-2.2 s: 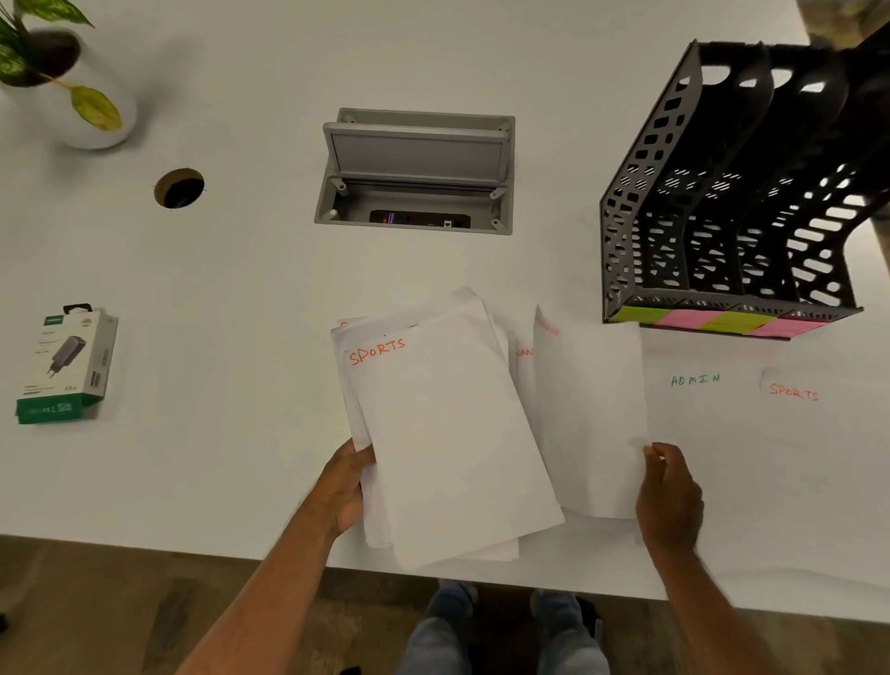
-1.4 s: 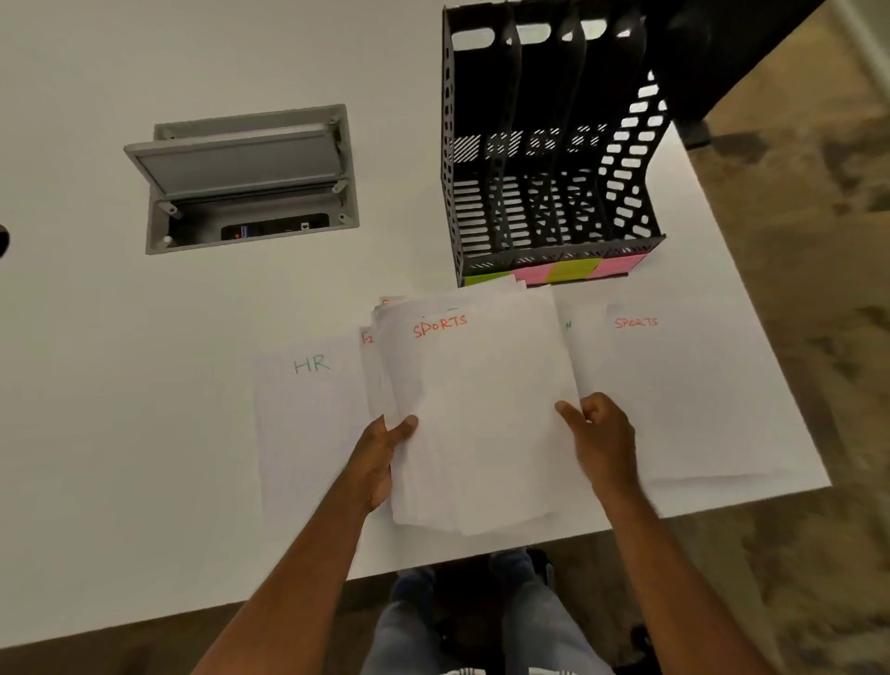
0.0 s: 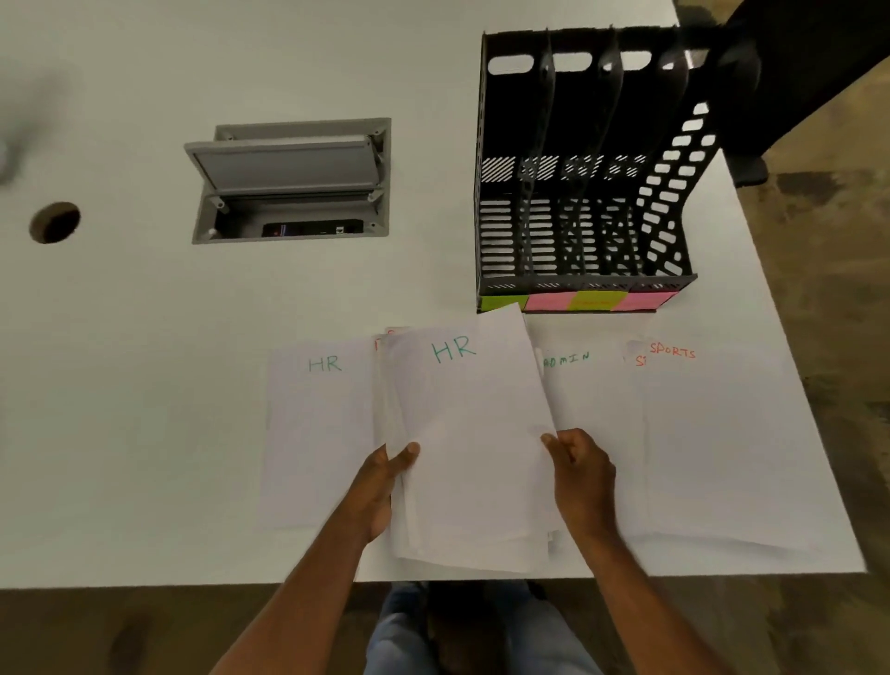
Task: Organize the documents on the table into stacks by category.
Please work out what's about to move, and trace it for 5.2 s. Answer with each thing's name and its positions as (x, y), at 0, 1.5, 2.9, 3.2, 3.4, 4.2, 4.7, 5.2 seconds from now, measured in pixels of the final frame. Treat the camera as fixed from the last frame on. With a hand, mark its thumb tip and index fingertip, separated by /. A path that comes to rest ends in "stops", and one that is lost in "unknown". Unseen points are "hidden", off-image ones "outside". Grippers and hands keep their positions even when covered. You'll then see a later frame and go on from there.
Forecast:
stack of mixed labeled papers: (470, 443) (336, 444) (442, 441) (452, 443) (432, 447) (497, 435) (556, 433) (544, 425)
SPORTS sheet: hidden hidden (446, 438) (467, 434) (501, 420) (731, 442) hidden hidden
FINANCE sheet: hidden hidden hidden hidden hidden (494, 428) (555, 425) (542, 420)
left hand: (419, 447)/(422, 441) (291, 453)/(302, 444) (387, 448)/(394, 442) (397, 447)/(403, 440) (404, 444)/(409, 435) (454, 438)/(452, 430) (506, 432)/(503, 426) (489, 430)/(490, 425)
right hand: (552, 434)/(550, 449) (399, 431)/(411, 437) (507, 445)/(521, 453) (534, 445)/(532, 470) (584, 441)/(577, 433) (669, 429)/(674, 421) (632, 439)/(638, 447) (629, 431)/(615, 432)

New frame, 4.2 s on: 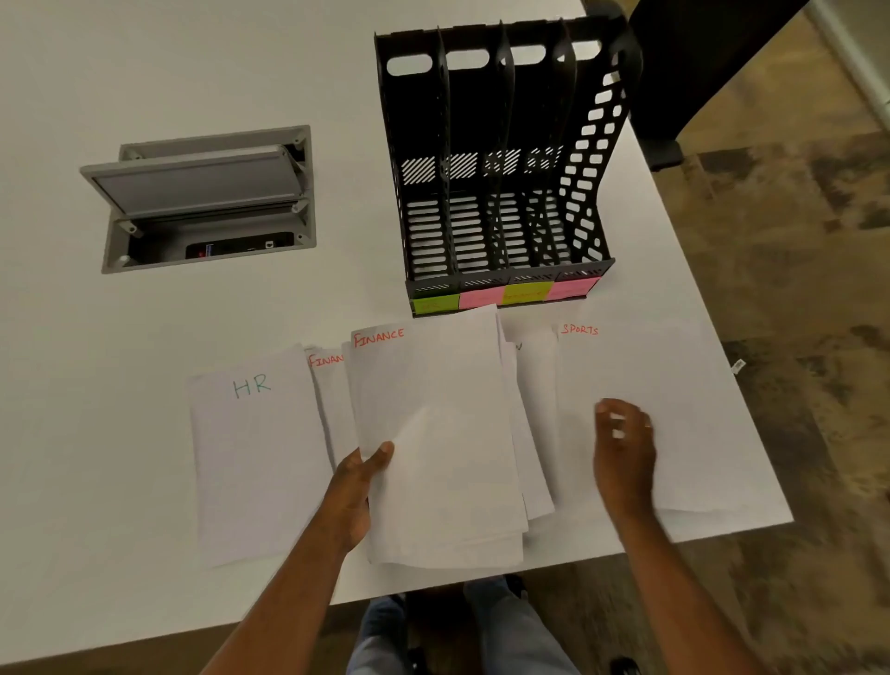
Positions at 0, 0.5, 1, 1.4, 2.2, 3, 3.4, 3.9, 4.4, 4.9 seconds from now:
stack of mixed labeled papers: (438, 438) (494, 429) (480, 423) (399, 455) (259, 472) (311, 449) (122, 482) (244, 455) (310, 458) (371, 454)
FINANCE sheet: (435, 431) (494, 421) (480, 418) (422, 417) (377, 435) hidden hidden hidden hidden hidden
HR sheet: hidden hidden hidden hidden (262, 464) (424, 394) (314, 423) hidden hidden hidden
ADMIN sheet: hidden hidden hidden hidden hidden (299, 443) (100, 392) (236, 450) (310, 452) (508, 425)
left hand: (392, 448)/(394, 439) (445, 434)/(444, 428) (427, 435)/(430, 429) (350, 454)/(358, 446) (191, 493)/(206, 484) (272, 456)/(288, 451) (153, 472)/(205, 447) (179, 471)/(198, 466) (248, 459)/(263, 454) (304, 453)/(310, 447)
right hand: (597, 412)/(603, 403) (566, 426)/(572, 433) (560, 419)/(548, 421) (480, 421)/(477, 415) (398, 436)/(420, 415) (491, 415)/(485, 410) (387, 422)/(387, 421) (331, 434)/(329, 433) (378, 443)/(375, 464) (561, 440)/(569, 432)

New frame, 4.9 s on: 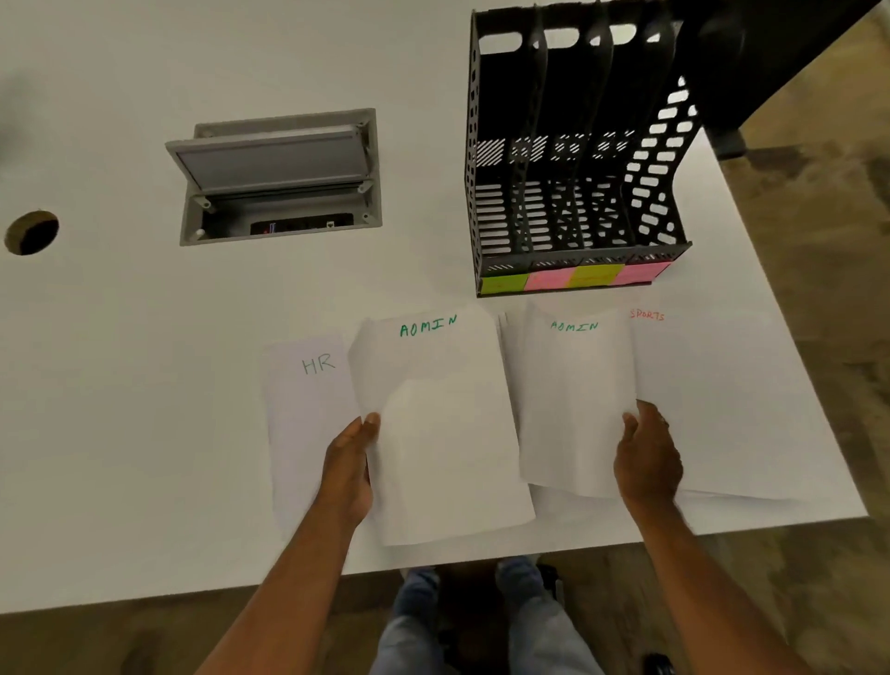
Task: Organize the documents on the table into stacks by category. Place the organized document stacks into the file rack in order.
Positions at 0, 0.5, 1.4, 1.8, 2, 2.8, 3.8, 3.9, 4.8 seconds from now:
stack of mixed labeled papers: (442, 425) (508, 417) hidden hidden hidden hidden hidden hidden hidden
HR paper stack: (309, 425) (309, 425) (309, 425) (335, 429) (334, 431) (257, 357) (312, 379) (313, 379) (561, 295)
ADMIN sheet: (577, 404) (619, 390) hidden hidden hidden hidden hidden hidden hidden
left hand: (381, 420)/(383, 416) (447, 411)/(449, 409) (329, 431)/(328, 422) (288, 437)/(267, 435) (288, 430)/(287, 426) (171, 379)/(186, 363) (261, 400)/(248, 377) (263, 400)/(253, 376) (434, 283)/(442, 277)
right hand: (633, 420)/(640, 413) (593, 414)/(585, 408) (485, 418)/(498, 381) (361, 469)/(371, 430) (361, 467)/(368, 430) (272, 363)/(292, 327) (341, 388)/(352, 370) (343, 386)/(352, 371) (615, 291)/(615, 295)

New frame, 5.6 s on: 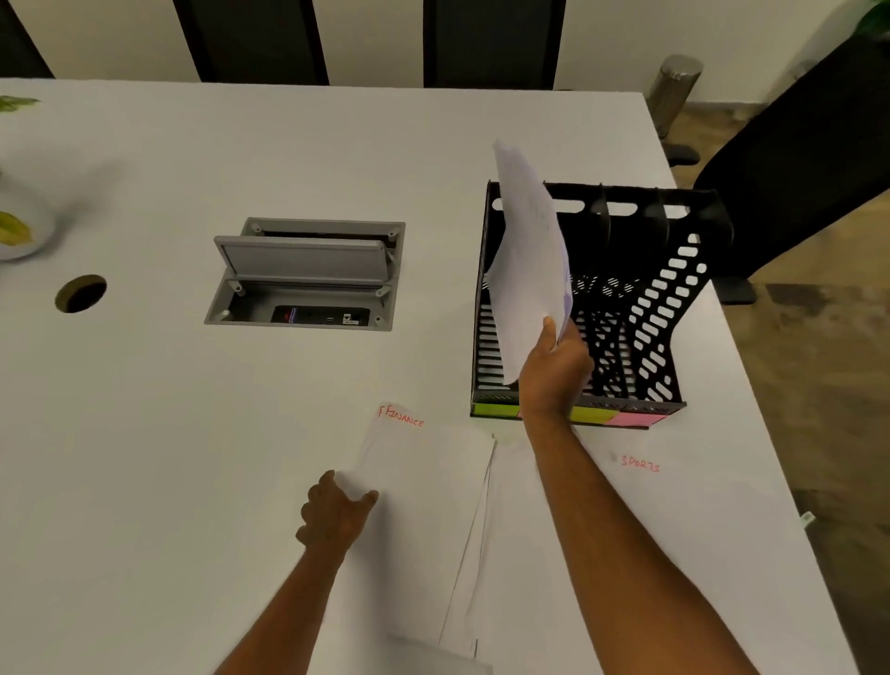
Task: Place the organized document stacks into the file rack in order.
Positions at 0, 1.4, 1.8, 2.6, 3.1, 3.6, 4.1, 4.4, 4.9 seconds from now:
HR paper stack: (528, 264) (501, 307) stops
FINANCE paper stack: (417, 522) (391, 491) (375, 469) (403, 484) (406, 491) (508, 445) (722, 344) (725, 269) (737, 298)
left hand: (378, 493)/(336, 479) (343, 477)/(350, 468) (339, 461)/(348, 449) (358, 480)/(365, 461) (375, 487)/(384, 478) (452, 427)/(457, 425) (475, 400)/(478, 401) (480, 383)/(473, 396) (479, 385)/(473, 395)
right hand: (549, 321)/(554, 307) (478, 489)/(506, 469) (395, 467)/(408, 451) (431, 517)/(433, 485) (417, 532)/(426, 513) (531, 491)/(530, 472) (751, 403)/(770, 390) (724, 328)/(736, 320) (723, 367)/(739, 358)

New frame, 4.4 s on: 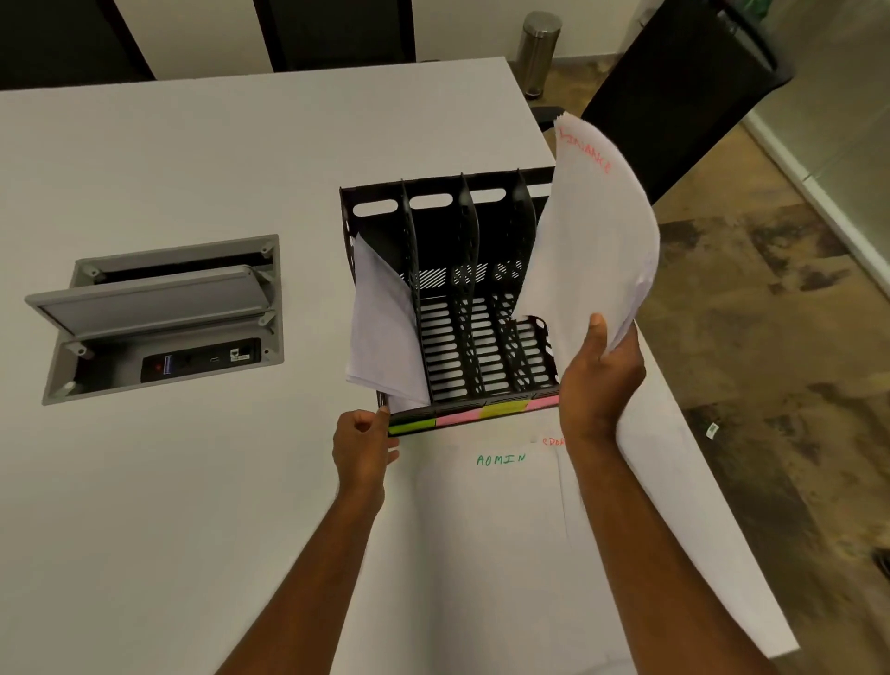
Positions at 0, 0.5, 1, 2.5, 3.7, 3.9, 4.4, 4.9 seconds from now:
FINANCE paper stack: (591, 250) (604, 281) (585, 227) (508, 315) (487, 327) stops
ADMIN paper stack: (508, 557) (508, 557) (508, 557) (508, 557) (480, 546) (440, 527) (394, 552) (409, 531)
left hand: (382, 409)/(377, 424) (381, 411)/(377, 423) (382, 409)/(378, 421) (381, 410)/(375, 425) (434, 534)/(432, 516) (392, 519)/(387, 498) (337, 532)/(338, 519) (346, 518)/(349, 500)
right hand: (598, 315)/(609, 302) (602, 360)/(616, 344) (587, 308)/(612, 295) (523, 344)/(541, 323) (533, 534)/(536, 506) (521, 523)/(537, 491) (521, 560)/(531, 515) (457, 524)/(474, 477)

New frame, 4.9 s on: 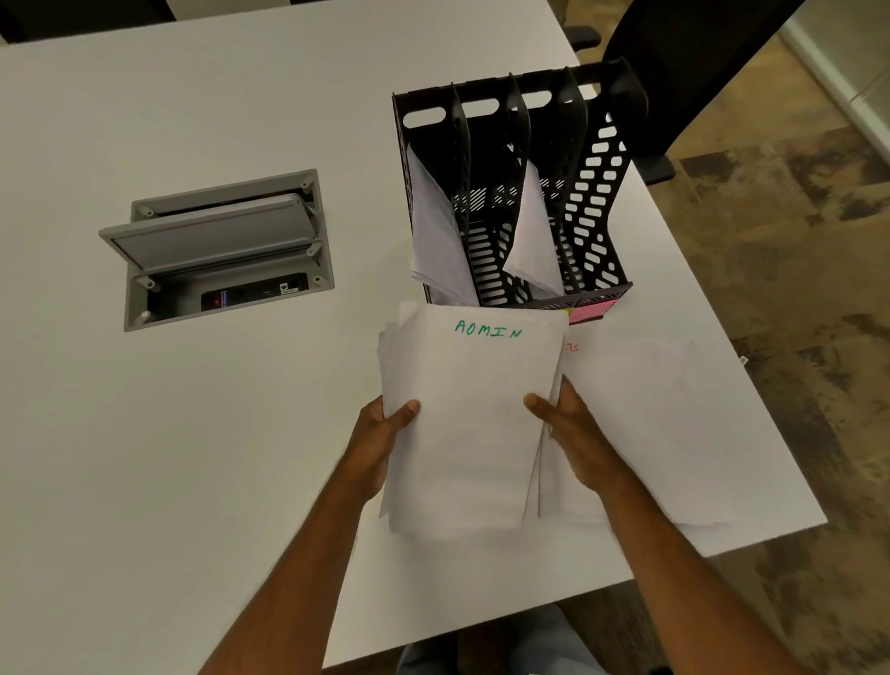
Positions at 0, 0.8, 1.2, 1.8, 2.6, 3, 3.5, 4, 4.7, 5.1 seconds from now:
ADMIN paper stack: (470, 418) (464, 412) (465, 415) (465, 410) (755, 117) (625, 150) (605, 202) stops
SPORTS paper stack: (640, 431) (640, 431) (640, 431) (640, 431) (640, 431) (640, 431) (640, 431) (622, 420) (594, 405) (646, 338)
left hand: (416, 402)/(415, 392) (424, 429)/(416, 398) (424, 429)/(416, 401) (435, 433)/(424, 404) (502, 346)/(495, 307) (510, 353)/(491, 305) (525, 386)/(509, 344) (581, 407)/(546, 391) (548, 389)/(509, 374) (558, 359)/(555, 334)
right hand: (520, 398)/(528, 367) (497, 429)/(514, 405) (506, 434)/(498, 423) (510, 434)/(503, 423) (725, 224)/(759, 225) (627, 218)/(637, 206) (672, 287)/(684, 266) (652, 419)/(677, 415) (624, 404)/(627, 382) (666, 363)/(663, 344)

